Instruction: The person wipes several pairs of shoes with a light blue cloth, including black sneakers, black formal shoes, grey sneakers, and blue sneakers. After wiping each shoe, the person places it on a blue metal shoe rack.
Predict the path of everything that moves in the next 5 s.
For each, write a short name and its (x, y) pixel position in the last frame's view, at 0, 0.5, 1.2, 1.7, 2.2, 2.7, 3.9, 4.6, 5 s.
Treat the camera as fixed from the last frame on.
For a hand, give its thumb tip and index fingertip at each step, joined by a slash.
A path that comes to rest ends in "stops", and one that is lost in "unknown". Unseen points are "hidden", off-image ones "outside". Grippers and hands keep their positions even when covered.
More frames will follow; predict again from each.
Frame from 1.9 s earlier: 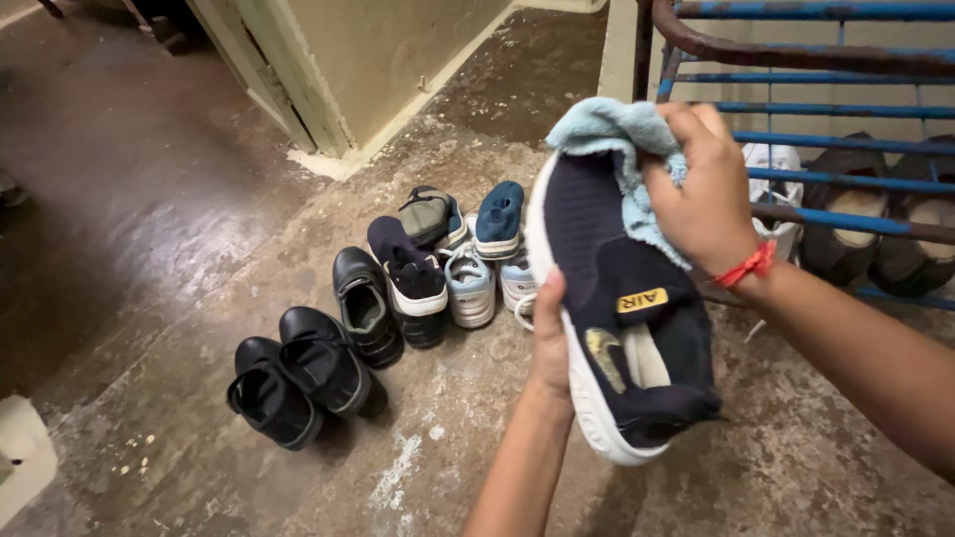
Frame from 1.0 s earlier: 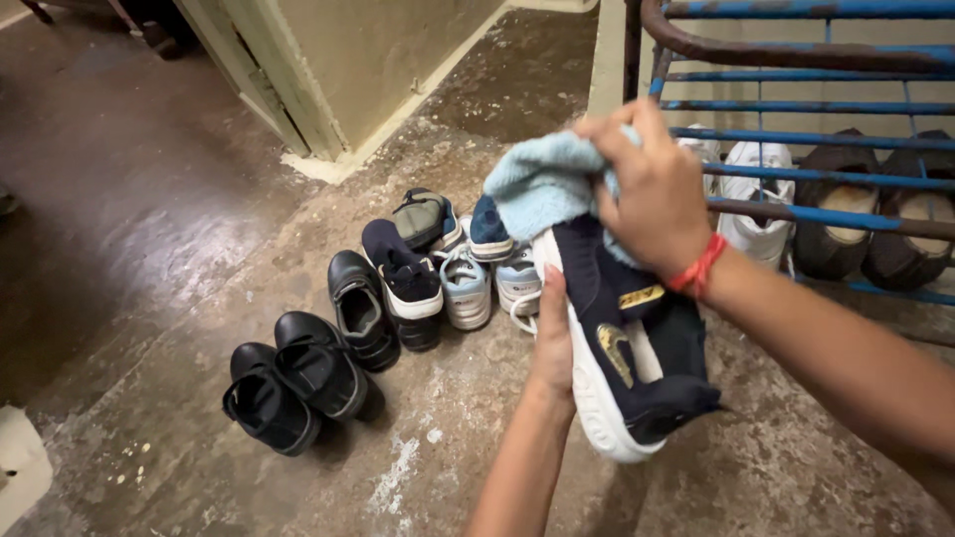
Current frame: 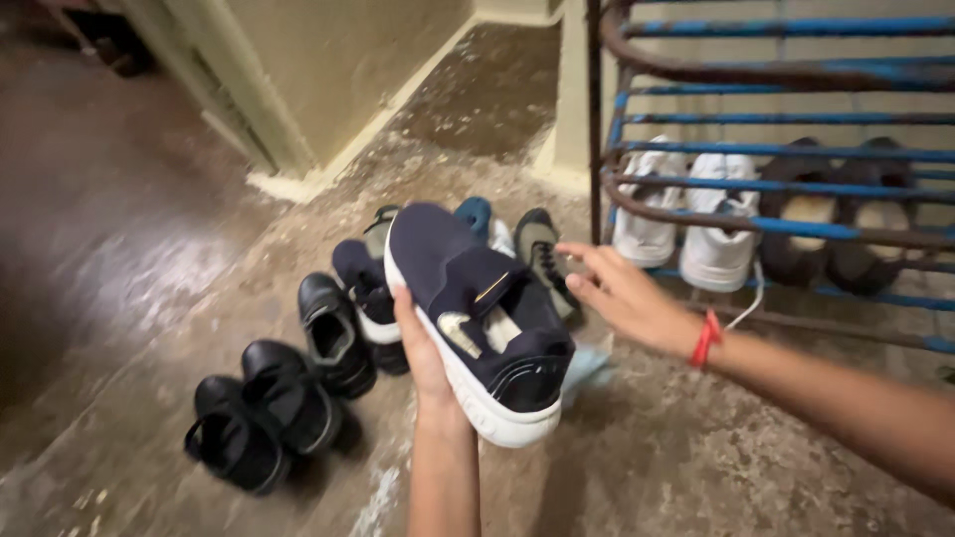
light blue cloth: (585, 367) (585, 367) (585, 367) (585, 367) (585, 367) (585, 367) (520, 355) (551, 444) (583, 178)
navy slip-on sneaker with white sole: (477, 321) (607, 279) (649, 116) (620, 113) (618, 119) (614, 111) stops
navy slip-on sneaker with white sole: (367, 291) (367, 291) (367, 291) (367, 291) (367, 291) (367, 291) (409, 337) (469, 319) (473, 319)
left hand: (398, 284)/(447, 249) (526, 256)/(606, 245) (668, 292)/(624, 234) (641, 321)/(599, 260) (634, 324)/(595, 262) (487, 323)/(451, 274) (427, 315)/(416, 290) (402, 301)/(511, 299) (430, 326)/(508, 295)
right hand: (570, 285)/(562, 250) (623, 413)/(618, 332) (634, 197)/(648, 137) (603, 187)/(620, 123) (597, 187)/(622, 130) (514, 321)/(500, 282) (497, 373)/(454, 270) (557, 432)/(525, 412) (566, 235)/(575, 177)

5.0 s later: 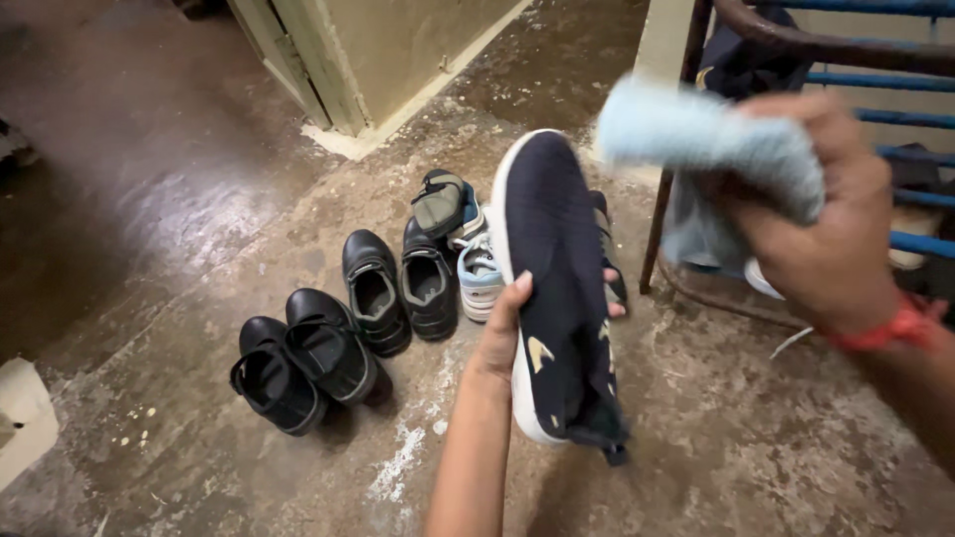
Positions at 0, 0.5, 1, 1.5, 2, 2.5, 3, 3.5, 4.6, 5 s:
light blue cloth: (709, 146) (625, 297) (636, 220) (666, 136) (697, 85) (696, 123) (677, 138) (637, 196) (648, 313) (557, 258)
navy slip-on sneaker with white sole: (555, 286) (605, 289) (611, 303) (641, 318) (672, 318) (665, 301) (661, 311) (647, 317) (521, 274) (569, 226)
left hand: (519, 285)/(594, 267) (550, 258)/(620, 266) (555, 254)/(623, 251) (609, 270)/(650, 266) (678, 296)/(667, 242) (680, 313)/(619, 230) (670, 312)/(627, 235) (637, 322)/(616, 255) (466, 244)/(520, 216) (570, 258)/(585, 245)
right hand: (700, 202)/(718, 139) (606, 371)/(601, 331) (633, 310)/(633, 267) (667, 194)/(671, 161) (717, 157)/(725, 114) (745, 167)/(753, 126) (723, 184)/(717, 146) (708, 226)/(688, 188) (669, 355)/(648, 321) (598, 297)/(575, 265)

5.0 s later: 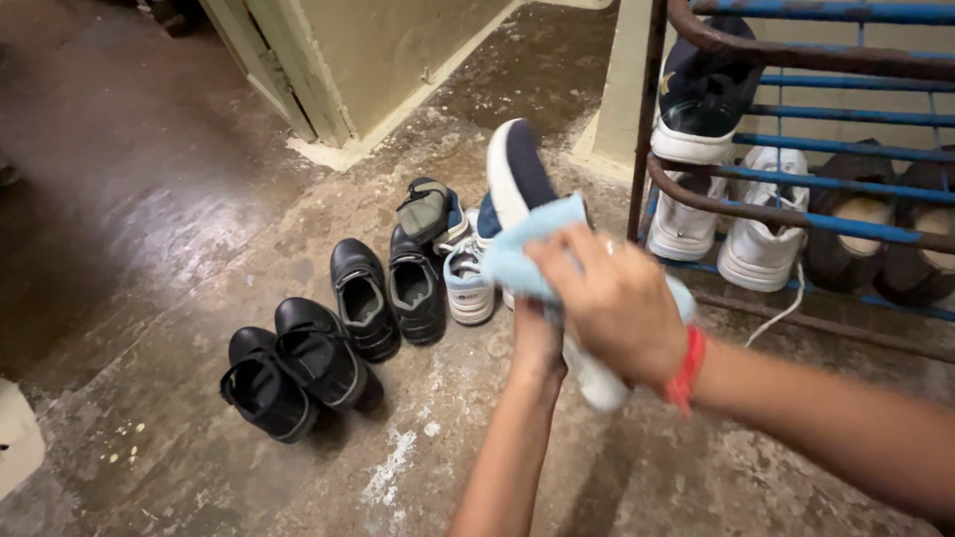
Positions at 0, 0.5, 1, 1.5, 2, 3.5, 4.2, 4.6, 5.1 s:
light blue cloth: (530, 254) (569, 276) (605, 196) (617, 149) (618, 156) (600, 153) (593, 192) (619, 151) (608, 208)
navy slip-on sneaker with white sole: (540, 224) (568, 292) (587, 296) (604, 296) (601, 294) (602, 304) (609, 317) (611, 309) (589, 294)
left hand: (543, 255)/(559, 243) (521, 260)/(575, 248) (545, 258)/(603, 261) (555, 269)/(611, 266) (538, 272)/(593, 258) (550, 263)/(635, 273) (567, 277)/(613, 282) (567, 275)/(639, 290) (550, 255)/(605, 260)
right hand: (567, 287)/(543, 258) (599, 333)/(587, 286) (606, 266)/(596, 212) (626, 200)/(622, 140) (617, 166)/(618, 119) (610, 173)/(604, 128) (620, 246)/(597, 196) (635, 201)/(599, 163) (617, 261)/(604, 220)

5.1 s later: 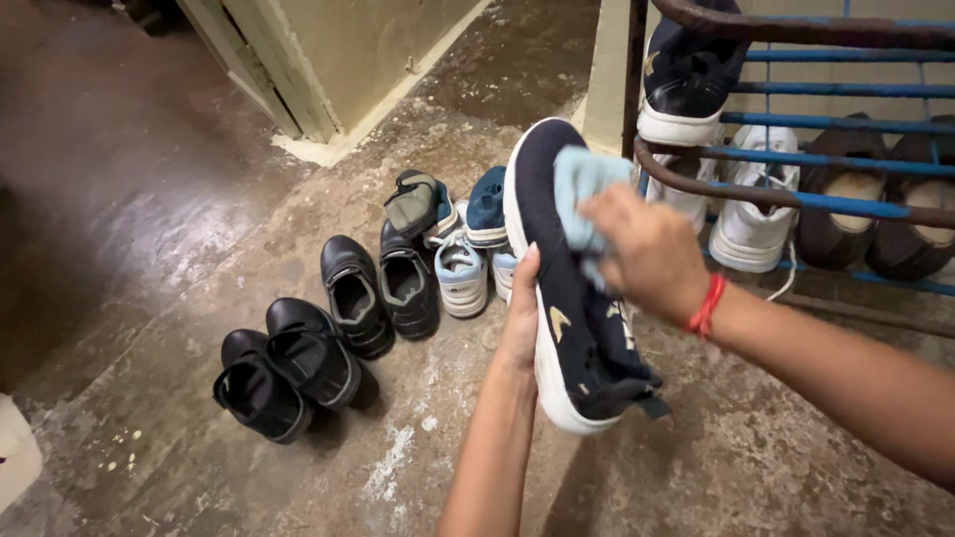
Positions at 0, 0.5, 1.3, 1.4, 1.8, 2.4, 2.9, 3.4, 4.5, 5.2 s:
light blue cloth: (585, 197) (605, 243) (599, 191) (616, 161) (547, 317) (547, 317) (547, 317) (547, 317) (547, 317) (529, 317)
navy slip-on sneaker with white sole: (575, 283) (579, 281) (588, 283) (599, 286) (489, 272) (662, 263) (859, 84) (790, 55) (757, 105) (757, 105)
left hand: (534, 246)/(590, 249) (534, 247)/(580, 243) (553, 250)/(608, 255) (563, 251)/(612, 252) (439, 236)/(496, 214) (607, 211)/(679, 211) (741, 248)/(740, 216) (716, 261)/(717, 235) (509, 325)/(472, 277) (428, 309)/(368, 281)
right hand: (602, 249)/(587, 209) (608, 304)/(587, 257) (614, 220)/(605, 186) (629, 182)/(626, 146) (596, 237)/(589, 206) (673, 421)/(710, 332) (803, 204)/(873, 116) (755, 130)/(799, 40) (540, 282)/(532, 235) (553, 356)/(522, 326)

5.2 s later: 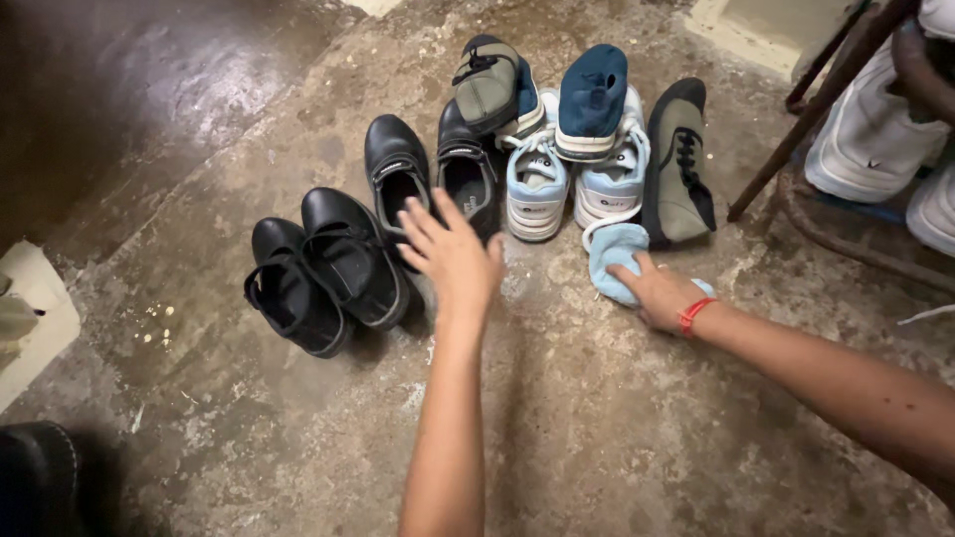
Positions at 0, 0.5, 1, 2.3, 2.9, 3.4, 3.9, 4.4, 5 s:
light blue cloth: (619, 261) (615, 270) (616, 264) (661, 326) (803, 457) (941, 416) (861, 338) (866, 371) (914, 444)
black leather shoe with velcro strap: (398, 179) (398, 179) (398, 179) (538, 315) (683, 337) (679, 268) (811, 314) (796, 323) (825, 337)
left hand: (502, 239)/(431, 192) (370, 243)/(289, 244) (395, 234)/(334, 210) (569, 303)/(550, 261) (614, 237)/(665, 246) (628, 234)/(676, 230) (766, 279)/(784, 223) (740, 273)/(790, 253) (792, 293)/(807, 241)
right hand: (638, 312)/(606, 270) (629, 301)/(612, 262) (624, 286)/(612, 235) (652, 354)/(613, 229) (782, 461)/(752, 402) (870, 425)/(852, 318) (779, 407)/(811, 335) (882, 406)/(897, 330) outside

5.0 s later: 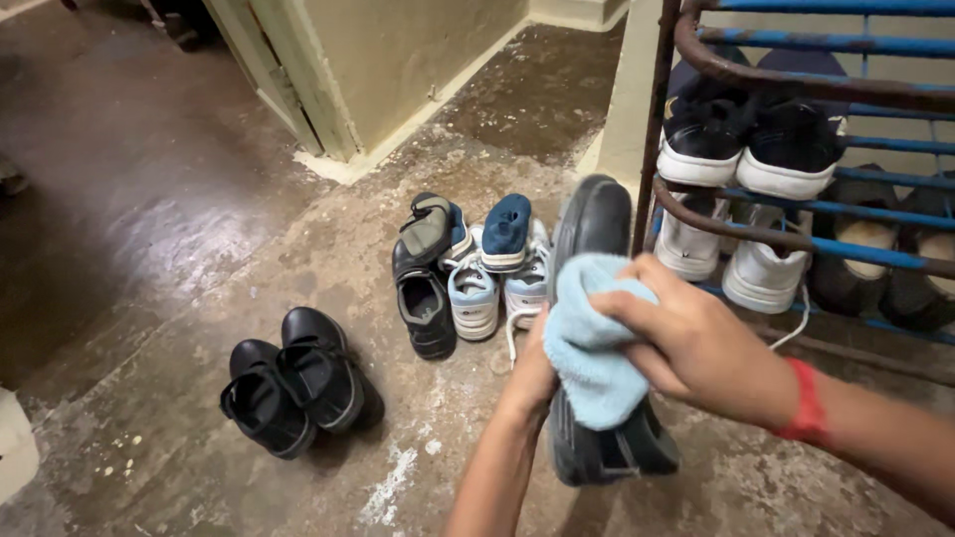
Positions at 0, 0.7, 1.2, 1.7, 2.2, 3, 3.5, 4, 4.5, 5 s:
light blue cloth: (594, 340) (608, 197) (602, 303) (536, 313) (607, 248) (622, 273) (616, 307) stops
black leather shoe with velcro strap: (600, 328) (601, 344) (522, 311) (555, 311) (610, 359) (504, 286) (745, 74) outside outside outside
left hand: (570, 301)/(585, 280) (541, 317)/(600, 312) (467, 293)/(505, 260) (532, 300)/(553, 279) (579, 314)/(590, 308) (440, 264)/(489, 233) (604, 72)/(687, 51) (710, 152)/(635, 55) (705, 214)/(682, 109) (652, 226)/(614, 144)
right hand: (638, 326)/(610, 295) (627, 189)/(629, 141) (609, 311)/(596, 264) (557, 311)/(532, 273) (622, 257)/(614, 211) (633, 276)/(627, 209) (734, 277)/(847, 221) outside outside (665, 18)/outside

